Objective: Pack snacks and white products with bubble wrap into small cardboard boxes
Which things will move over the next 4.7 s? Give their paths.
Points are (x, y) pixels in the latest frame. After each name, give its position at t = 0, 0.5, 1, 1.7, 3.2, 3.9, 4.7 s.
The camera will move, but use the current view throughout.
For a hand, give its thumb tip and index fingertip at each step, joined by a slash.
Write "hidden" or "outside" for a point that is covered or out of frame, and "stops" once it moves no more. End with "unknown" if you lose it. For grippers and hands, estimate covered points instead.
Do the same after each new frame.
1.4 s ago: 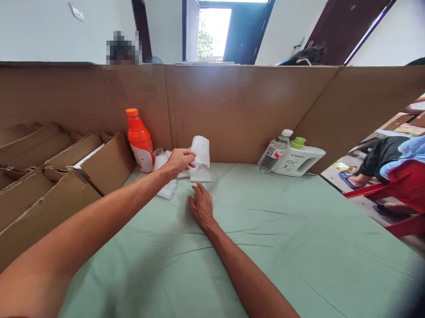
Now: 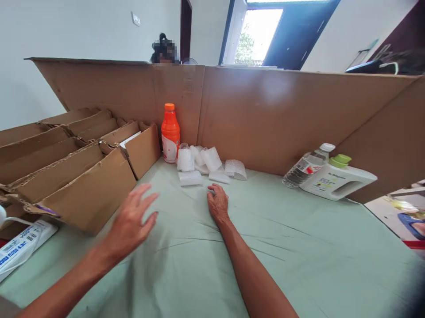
cardboard box of white and purple packs: (78, 190) (79, 190) (119, 255) (124, 244) (200, 208) (201, 209) (204, 203)
flat bubble wrap pouch: (219, 178) (219, 178) (219, 178) (218, 177) (286, 234) (266, 270) (205, 305)
left hand: (154, 210)/(161, 195) (73, 199)/(86, 176) (33, 284)/(8, 249) (90, 267)/(85, 245) (175, 224)/(170, 216) (170, 224)/(166, 204) (168, 226)/(167, 207)
right hand: (210, 193)/(208, 188) (212, 191)/(208, 188) (219, 191)/(214, 188) (211, 190)/(208, 187) (230, 252)/(231, 235) (264, 282)/(260, 269) (230, 261)/(232, 238)

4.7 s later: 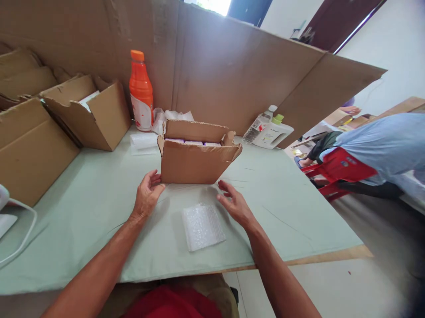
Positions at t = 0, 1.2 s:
flat bubble wrap pouch: (203, 226) (170, 234)
left hand: (164, 183)/(157, 171) (126, 229)/(127, 212)
right hand: (217, 195)/(215, 181) (201, 219)/(195, 202)

